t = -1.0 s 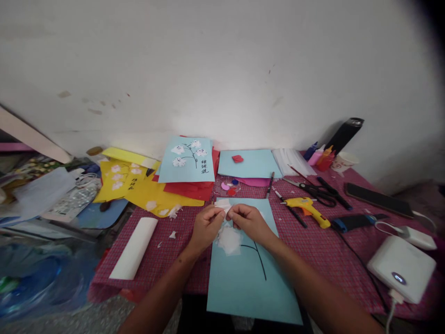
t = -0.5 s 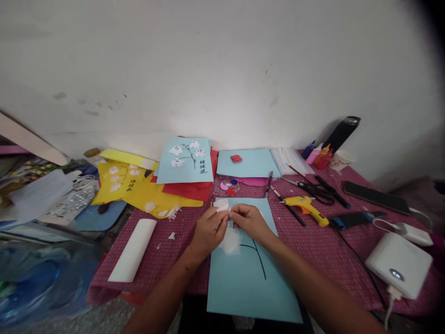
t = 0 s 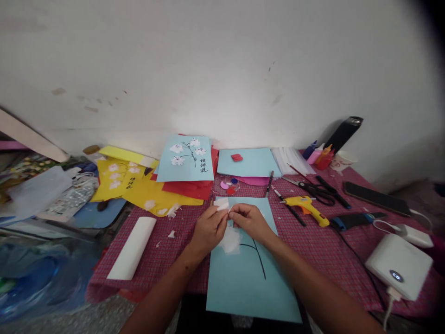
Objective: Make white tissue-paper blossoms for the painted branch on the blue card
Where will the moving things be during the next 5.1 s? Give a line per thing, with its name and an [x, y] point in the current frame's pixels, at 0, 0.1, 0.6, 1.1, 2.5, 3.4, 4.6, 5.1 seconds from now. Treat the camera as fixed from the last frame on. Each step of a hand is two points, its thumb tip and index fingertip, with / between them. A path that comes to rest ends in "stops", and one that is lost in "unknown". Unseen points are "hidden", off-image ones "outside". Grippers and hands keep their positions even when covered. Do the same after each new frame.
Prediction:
thin white tissue square: [229, 213] [229, 214] [229, 212] [226, 210] [228, 214] [228, 215] [226, 212] [218, 208]
left hand: [225, 218]/[229, 216] [225, 219]/[230, 217] [227, 217]/[231, 215] [221, 211]/[224, 213] [224, 213]/[225, 211] [224, 214]/[227, 218] [220, 211]/[222, 213] [215, 205]/[216, 208]
right hand: [230, 214]/[230, 219] [231, 213]/[231, 219] [231, 214]/[232, 220] [230, 215]/[230, 221] [231, 217]/[235, 222] [229, 217]/[234, 219] [235, 213]/[233, 214] [238, 208]/[238, 214]

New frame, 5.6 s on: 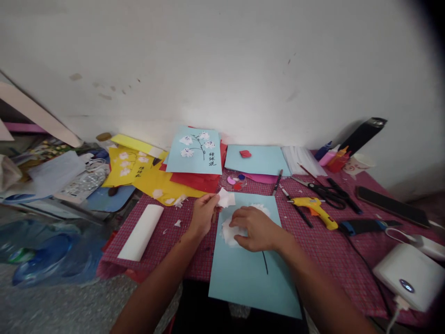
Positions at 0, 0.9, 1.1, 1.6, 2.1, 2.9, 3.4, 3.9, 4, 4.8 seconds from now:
thin white tissue square: [224, 199] [235, 209] stops
left hand: [220, 196]/[221, 200] [232, 207]/[235, 207] [230, 205]/[233, 206] [231, 207]/[233, 206] [230, 207]/[233, 208] [231, 209]/[234, 210] [232, 210]/[236, 211] [230, 211]/[235, 211] [230, 211]/[235, 210] [227, 209]/[232, 206]
right hand: [237, 233]/[231, 229] [238, 207]/[239, 211] [237, 207]/[237, 211] [238, 209]/[239, 213] [239, 210]/[243, 216] [236, 212]/[240, 216] [241, 211]/[243, 216] stops

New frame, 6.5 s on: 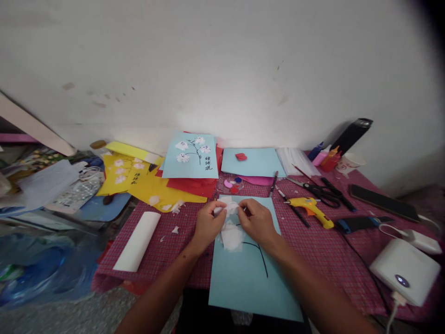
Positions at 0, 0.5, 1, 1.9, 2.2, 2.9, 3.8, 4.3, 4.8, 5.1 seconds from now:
thin white tissue square: [231, 210] [231, 209] [231, 213] [230, 211] [228, 209] [223, 205] [226, 207] [227, 208] stops
translucent white tissue layer: hidden hidden hidden [238, 204] [241, 201] [232, 224] hidden hidden hidden hidden
left hand: [223, 211]/[225, 206] [222, 210]/[227, 206] [227, 208]/[228, 212] [227, 207]/[227, 212] [225, 208]/[226, 210] [220, 202]/[220, 207] [224, 206]/[222, 200] [228, 212]/[227, 204] [223, 204]/[227, 204] [223, 203]/[225, 202]
right hand: [241, 209]/[240, 209] [240, 210]/[239, 213] [238, 213]/[240, 216] [242, 206]/[243, 208] [246, 204]/[245, 205] [235, 219]/[236, 217] [235, 217]/[236, 219] [234, 212]/[239, 213] stops

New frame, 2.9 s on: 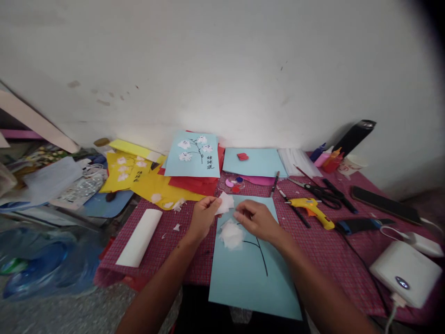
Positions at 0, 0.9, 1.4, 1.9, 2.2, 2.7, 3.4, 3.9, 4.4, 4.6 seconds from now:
thin white tissue square: [224, 203] [227, 206] [228, 207] [230, 210] [231, 208] [227, 216] [231, 219] [242, 205] stops
left hand: [221, 201]/[221, 206] [225, 205]/[224, 199] [229, 210]/[228, 203] [225, 203]/[228, 203] [224, 201]/[226, 201] [225, 205]/[224, 199] [223, 203]/[221, 197] [230, 215]/[227, 223] [234, 234]/[234, 230] [232, 216]/[231, 209]
right hand: [236, 218]/[237, 216] [236, 215]/[237, 218] [235, 211]/[240, 212] [236, 211]/[240, 214] [237, 211]/[241, 214] [235, 224]/[235, 228] [239, 217]/[239, 217] [246, 199]/[248, 207] [246, 198]/[252, 208] [244, 200]/[249, 210]

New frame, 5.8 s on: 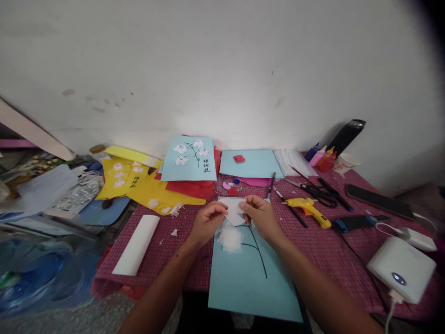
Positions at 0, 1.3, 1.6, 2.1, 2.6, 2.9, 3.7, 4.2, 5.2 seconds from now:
thin white tissue square: [234, 213] [228, 233] hidden hidden hidden hidden hidden hidden hidden
small stack of white tissue squares: [223, 200] [223, 200] [223, 200] [228, 205] [225, 202] [226, 202] [230, 206] [230, 206] [237, 200]
left hand: [225, 217]/[227, 216] [217, 208]/[216, 208] [230, 235]/[235, 234] [225, 212]/[228, 205] [223, 206]/[225, 209] [223, 201]/[225, 203] [229, 205]/[233, 205] [226, 201]/[229, 205] [222, 200]/[221, 207]
right hand: [241, 203]/[244, 207] [234, 234]/[232, 229] [246, 202]/[248, 210] [249, 200]/[250, 207] [246, 202]/[247, 209] [243, 203]/[243, 203] [237, 207]/[241, 212] [238, 207]/[240, 215] [244, 199]/[247, 211]

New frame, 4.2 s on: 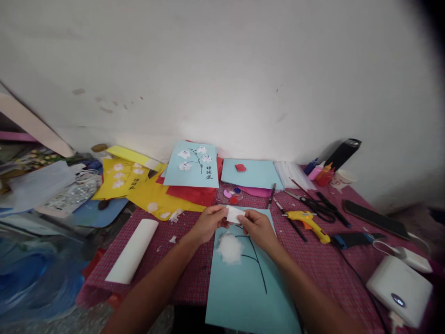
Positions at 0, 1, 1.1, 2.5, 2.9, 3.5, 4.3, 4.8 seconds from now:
small stack of white tissue squares: [235, 215] [242, 209] [241, 211] [238, 219] [238, 219] [238, 220] [238, 213] [238, 218]
left hand: [228, 210]/[231, 214] [225, 208]/[222, 215] [225, 211]/[222, 217] [234, 216]/[234, 217] [236, 217]/[237, 222] [236, 216]/[235, 224] [234, 214]/[236, 222] [234, 217]/[234, 222]
right hand: [240, 216]/[242, 224] [247, 208]/[249, 221] [247, 209]/[248, 221] [242, 214]/[243, 225] [242, 214]/[241, 223] [243, 213]/[246, 226] [241, 213]/[243, 226] [240, 215]/[240, 225]

